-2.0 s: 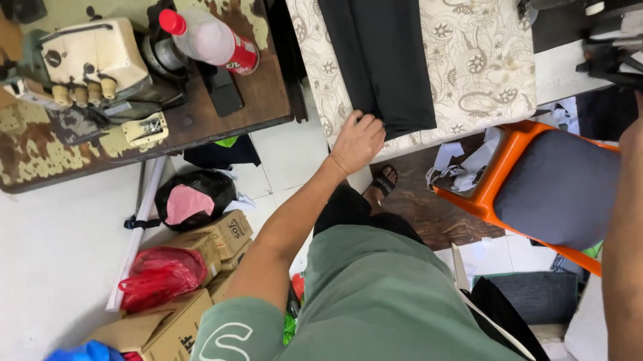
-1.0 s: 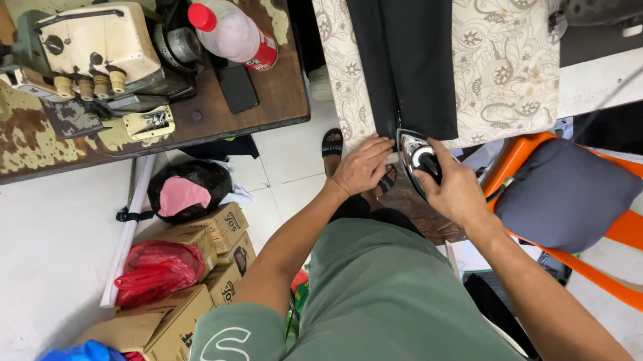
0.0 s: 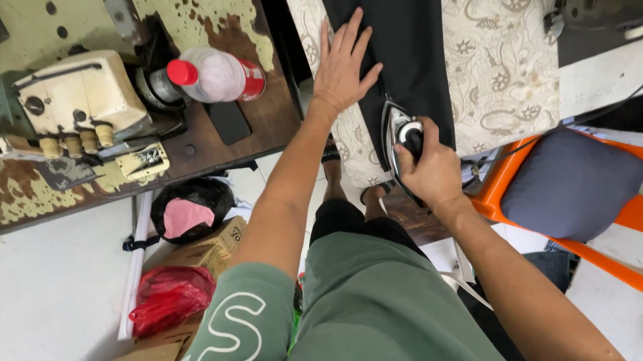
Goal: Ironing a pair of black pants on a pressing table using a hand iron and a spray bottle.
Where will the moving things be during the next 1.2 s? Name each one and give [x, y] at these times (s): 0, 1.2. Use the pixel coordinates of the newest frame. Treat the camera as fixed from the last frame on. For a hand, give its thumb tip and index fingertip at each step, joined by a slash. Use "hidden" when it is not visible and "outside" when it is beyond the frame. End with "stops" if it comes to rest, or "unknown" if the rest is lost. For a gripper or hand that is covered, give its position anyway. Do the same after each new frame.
chrome hand iron with black handle: [405, 142] [398, 124]
right hand: [400, 145]/[421, 119] [393, 130]/[416, 103]

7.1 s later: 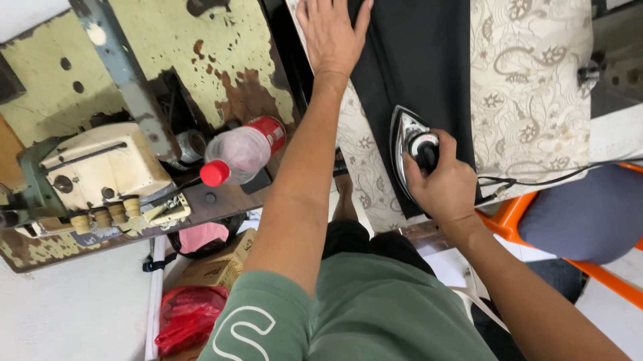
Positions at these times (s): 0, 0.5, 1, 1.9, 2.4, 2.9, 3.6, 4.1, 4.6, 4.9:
chrome hand iron with black handle: [418, 150] [398, 82] [391, 56] [389, 52] [399, 68] [397, 81] [386, 100] [392, 111] [423, 219] [426, 215]
long dark metal ruler: hidden outside outside outside outside outside [345, 133] [352, 151] [352, 151] [332, 173]
right hand: [408, 158]/[436, 135] [385, 80]/[414, 53] [377, 48]/[409, 21] [379, 58]/[415, 31] [371, 79]/[395, 45] [375, 78]/[401, 47] [369, 91]/[397, 65] [377, 112]/[404, 87] [415, 224]/[442, 203] [415, 222]/[441, 201]

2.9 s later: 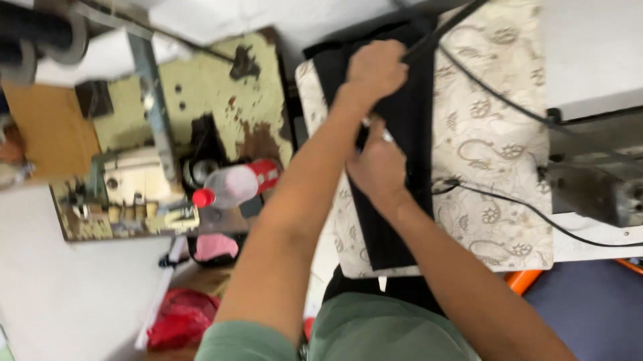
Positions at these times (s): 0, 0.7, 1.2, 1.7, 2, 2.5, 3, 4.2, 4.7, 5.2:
chrome hand iron with black handle: [374, 145] [367, 156] [371, 166] [386, 267] [389, 262] [466, 335] [619, 256] stops
long dark metal ruler: [442, 30] [331, 179] [330, 195] [330, 195] [314, 210] [368, 182] [365, 182] [353, 168] [501, 146] [501, 146]
left hand: [403, 68]/[403, 68] [341, 240]/[328, 253] [323, 180]/[328, 166] [337, 164]/[320, 136] [321, 198]/[313, 190] [367, 171]/[359, 169] [378, 199]/[365, 159] [372, 165]/[370, 145] [410, 136]/[404, 98] [412, 146]/[405, 107]
right hand: [351, 140]/[376, 119] [340, 150]/[364, 134] [345, 168]/[368, 151] [374, 271]/[401, 258] [374, 269]/[402, 256] [466, 346]/[487, 321] [621, 285]/[628, 282] [361, 218]/[364, 194] [364, 209]/[369, 193] [366, 214]/[369, 202]

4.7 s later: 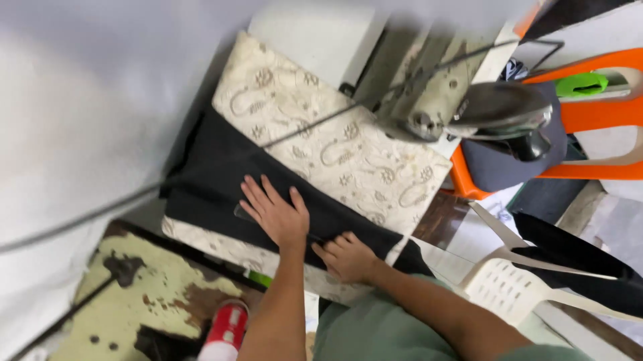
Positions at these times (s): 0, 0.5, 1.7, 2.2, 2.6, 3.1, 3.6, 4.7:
black pants: [246, 180] [246, 180] [302, 201] [325, 199] [310, 225] stops
chrome hand iron with black handle: [504, 118] [504, 118] [504, 118] [504, 118] [504, 118] [504, 118] [504, 118] [369, 259]
left hand: [295, 189]/[263, 175] [304, 194]/[270, 181] [362, 275]/[359, 274] [448, 293]/[433, 288] [325, 294]/[315, 282] [265, 247]/[234, 246] [270, 244]/[241, 244] [268, 238]/[238, 238]
right hand: [324, 262]/[315, 248] [329, 265]/[322, 254] [384, 236]/[390, 225] [478, 259]/[491, 257] [364, 239]/[352, 228] [267, 210]/[254, 172] [515, 165]/[561, 146] [364, 277]/[365, 249]

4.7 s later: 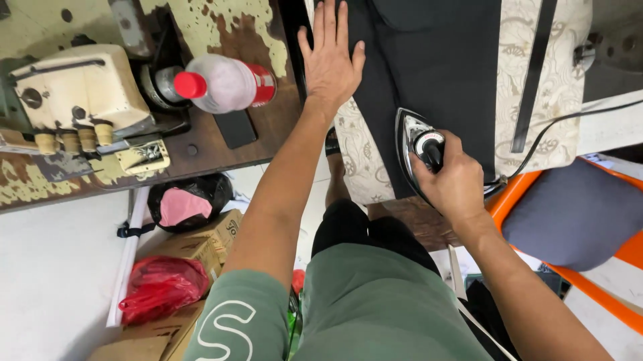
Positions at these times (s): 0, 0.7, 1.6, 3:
black pants: [432, 80] [432, 80] [432, 80] [420, 4]
chrome hand iron with black handle: [424, 152] [415, 117] [409, 97] [388, 27]
left hand: [360, 40]/[342, 2] [351, 3]/outside outside outside
right hand: [414, 157]/[441, 133] [405, 118]/[433, 96] [397, 93]/[427, 70] [365, 1]/outside

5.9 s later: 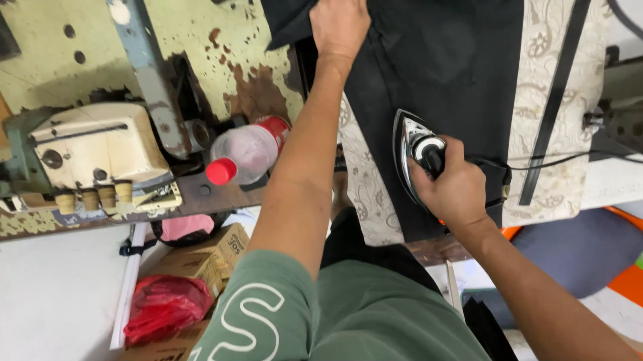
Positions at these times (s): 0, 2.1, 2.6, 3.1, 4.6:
chrome hand iron with black handle: [424, 158] [442, 225] [439, 212] [431, 186] [416, 164]
long dark metal ruler: [555, 98] [555, 98] [555, 98] [555, 98] [358, 187]
right hand: [412, 167]/[441, 144] [429, 236]/[457, 219] [425, 221]/[454, 204] [421, 197]/[451, 176] [402, 164]/[434, 147]

